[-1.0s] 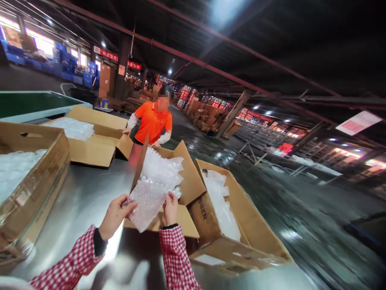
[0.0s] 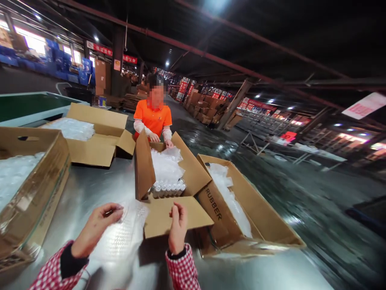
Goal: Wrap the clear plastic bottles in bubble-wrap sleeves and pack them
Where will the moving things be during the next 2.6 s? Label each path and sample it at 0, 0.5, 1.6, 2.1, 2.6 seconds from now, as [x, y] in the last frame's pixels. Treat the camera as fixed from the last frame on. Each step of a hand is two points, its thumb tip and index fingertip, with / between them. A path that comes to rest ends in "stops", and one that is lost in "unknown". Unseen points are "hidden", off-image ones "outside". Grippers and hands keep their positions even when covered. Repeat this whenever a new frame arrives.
bubble-wrap sleeve: [122, 235] [141, 231] [131, 208] [124, 234] [105, 239]
clear plastic bottle: hidden hidden [136, 202] [123, 237] [107, 242]
left hand: [126, 209]/[124, 208] [125, 228]/[121, 231] [125, 202]/[120, 217] [120, 212]/[118, 225] [85, 220]/[91, 224]
right hand: [169, 207]/[169, 204] [153, 198]/[151, 203] [145, 208]/[142, 196] [142, 228]/[134, 219] [108, 247]/[111, 220]

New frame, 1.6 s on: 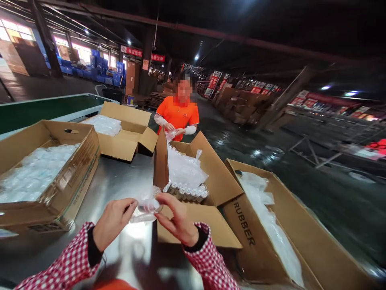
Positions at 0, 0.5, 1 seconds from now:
bubble-wrap sleeve: [144, 209] [134, 236] [115, 236]
clear plastic bottle: [149, 205] [133, 238] [117, 240]
left hand: [139, 202]/[133, 216] [132, 212]/[130, 223] [96, 216]/[103, 219]
right hand: [157, 214]/[156, 200] [153, 234]/[145, 222] [119, 243]/[125, 217]

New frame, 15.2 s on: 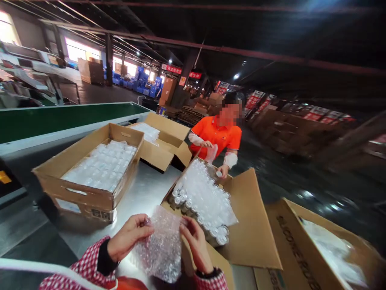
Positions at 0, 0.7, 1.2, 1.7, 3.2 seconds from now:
bubble-wrap sleeve: [160, 243] [158, 259] [147, 256] [151, 256] [157, 240]
clear plastic bottle: hidden hidden [195, 222] [166, 236] [158, 243]
left hand: [156, 229]/[151, 231] [152, 246]/[149, 255] [143, 242]/[145, 240] [149, 233]/[149, 241] [157, 218]/[155, 223]
right hand: [186, 228]/[186, 222] [189, 222]/[186, 221] [197, 221]/[198, 216] [177, 247]/[178, 226] [148, 267]/[155, 228]

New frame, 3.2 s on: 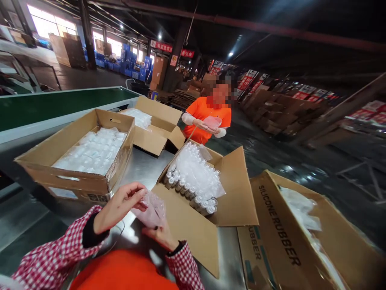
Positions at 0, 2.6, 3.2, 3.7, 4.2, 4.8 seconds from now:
bubble-wrap sleeve: hidden [205, 177] [155, 203] [152, 218] [147, 208] [144, 208]
clear plastic bottle: hidden hidden hidden hidden [198, 201] [148, 197]
right hand: [144, 234]/[149, 203] [220, 181]/[217, 181] [184, 195]/[188, 192] [178, 191]/[176, 195] [197, 200]/[200, 198] [152, 201]/[152, 188]

